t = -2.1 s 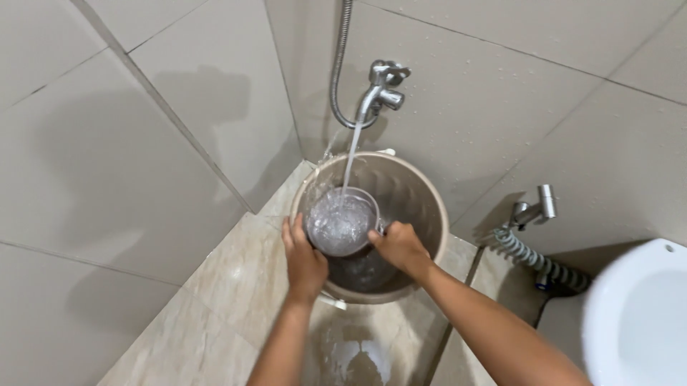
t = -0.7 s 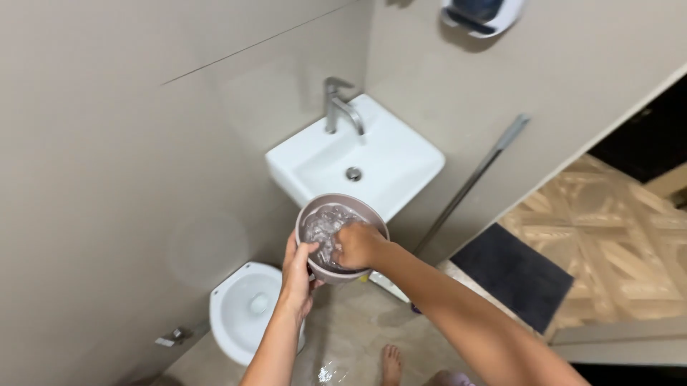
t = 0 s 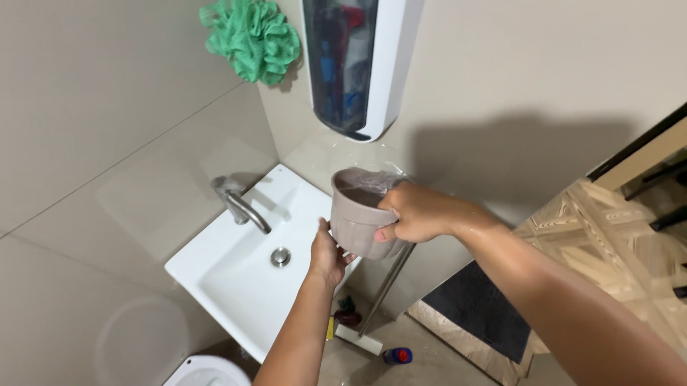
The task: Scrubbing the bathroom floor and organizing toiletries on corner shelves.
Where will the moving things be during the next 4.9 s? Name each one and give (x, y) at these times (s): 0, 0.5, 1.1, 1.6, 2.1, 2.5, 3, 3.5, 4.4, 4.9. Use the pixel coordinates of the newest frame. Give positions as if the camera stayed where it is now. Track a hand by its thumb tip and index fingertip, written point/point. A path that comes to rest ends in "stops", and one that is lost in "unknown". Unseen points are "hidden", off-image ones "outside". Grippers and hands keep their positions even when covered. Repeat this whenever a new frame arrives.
mauve plastic water dipper: (367, 212) (363, 203) (331, 262) (321, 265) (303, 209) (293, 230) (310, 238) (271, 210) (243, 240) (129, 349)
left hand: (323, 219)/(341, 219) (353, 213)/(355, 215) (318, 221)/(329, 238) (282, 213)/(298, 233) (266, 183)/(285, 193) (260, 187)/(277, 186) (294, 194)/(300, 195) (310, 217)/(313, 203) (272, 263)/(276, 255) outside
right hand: (380, 240)/(384, 227) (385, 231)/(389, 218) (366, 281)/(363, 267) (345, 266)/(329, 251) (325, 222)/(313, 209) (307, 233)/(305, 217) (318, 238)/(323, 223) (277, 206)/(290, 202) (269, 269)/(264, 260) outside

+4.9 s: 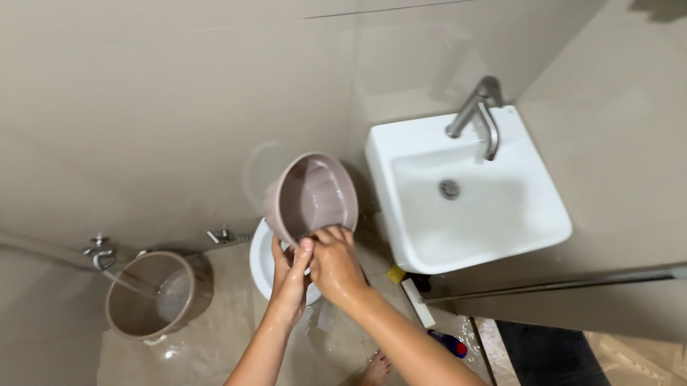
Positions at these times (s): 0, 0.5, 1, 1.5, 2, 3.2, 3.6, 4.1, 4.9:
mauve plastic water dipper: (312, 200) (175, 247) (183, 256) (194, 255) (204, 266) (190, 284) stops
left hand: (305, 242)/(280, 225) (179, 277)/(161, 269) (186, 276)/(163, 279) (195, 265)/(182, 265) (196, 265)/(190, 261) (88, 296)/(85, 287) outside outside outside
right hand: (308, 255)/(302, 247) (226, 269)/(219, 252) (229, 261)/(228, 250) (222, 240)/(220, 234) (218, 238)/(215, 233) (178, 231)/(174, 224) (98, 225)/(95, 210) outside outside

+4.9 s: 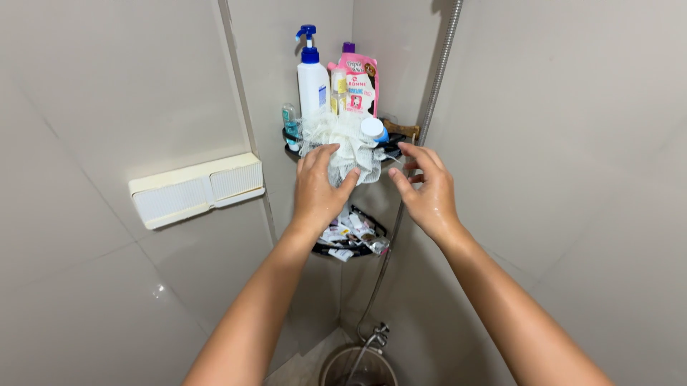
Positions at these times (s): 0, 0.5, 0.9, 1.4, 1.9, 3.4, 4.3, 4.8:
white mesh bath loofah: (341, 148) (359, 176) (369, 180) (359, 139) (367, 175) outside outside outside
small blue bottle with white cap: (375, 131) (383, 152) (397, 148) (428, 135) (438, 185) hidden outside outside
left hand: (356, 172)/(337, 145) (371, 180)/(352, 146) (368, 167)/(353, 148) (332, 131)/(328, 117) (340, 166)/(342, 142) outside outside outside
right hand: (392, 172)/(399, 145) (380, 166)/(377, 138) (386, 159)/(389, 135) (430, 129)/(444, 106) (443, 172)/(459, 149) unknown

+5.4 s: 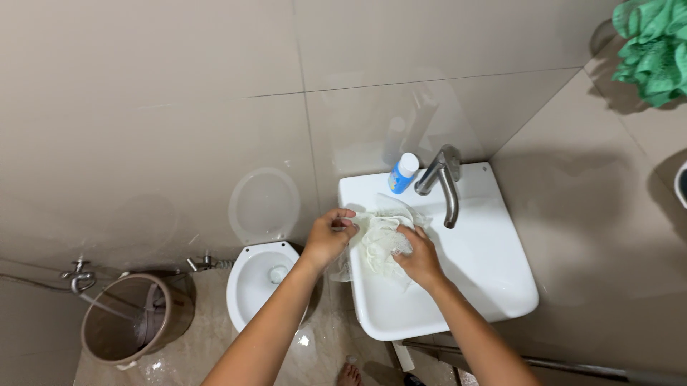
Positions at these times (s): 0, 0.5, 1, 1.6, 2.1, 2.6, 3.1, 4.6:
left hand: (356, 228)/(354, 217) (256, 219)/(258, 208) outside outside unknown
right hand: (395, 255)/(397, 229) (351, 210)/(351, 189) (50, 197)/(42, 159) outside unknown

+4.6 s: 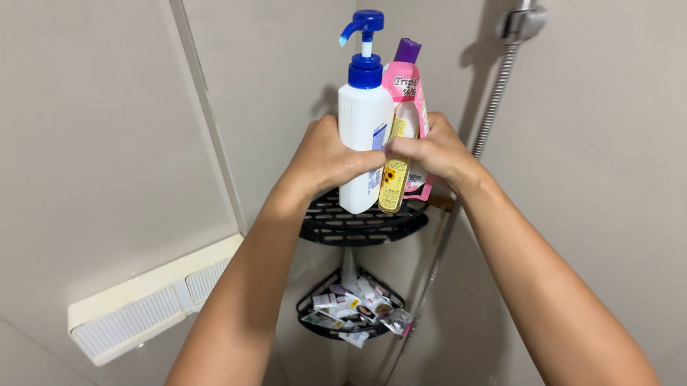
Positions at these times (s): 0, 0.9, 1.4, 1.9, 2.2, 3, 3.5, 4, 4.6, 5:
bunch of toiletries (pump bottle, pink pouch, slim bottles): (383, 134) (533, 312) outside outside outside outside outside outside outside outside
left hand: (381, 156)/(374, 139) (518, 329)/(511, 289) outside outside outside outside outside outside outside outside
right hand: (394, 144)/(386, 135) (518, 310)/(511, 275) outside outside outside outside outside outside outside outside

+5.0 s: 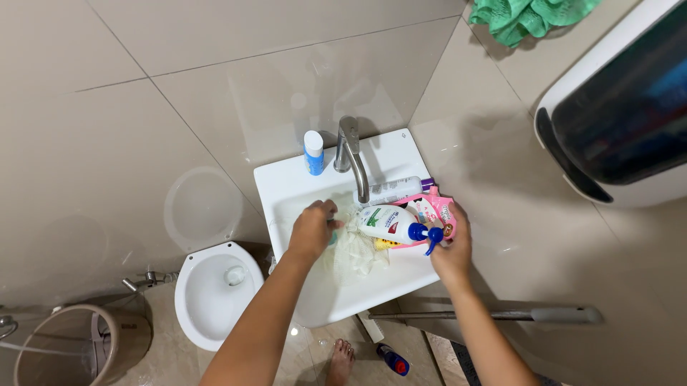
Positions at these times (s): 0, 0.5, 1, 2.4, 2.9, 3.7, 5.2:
small clear teal bottle: (334, 234) (339, 209) hidden (72, 212) (72, 212) hidden hidden
left hand: (337, 222)/(334, 212) (344, 202)/(336, 197) (355, 224)/(362, 206) (256, 225)/(250, 209) (186, 246)/(162, 224) outside unknown
right hand: (432, 225)/(451, 203) (438, 221)/(439, 205) (384, 238)/(386, 217) (289, 194)/(304, 182) (274, 203)/(293, 182) outside unknown

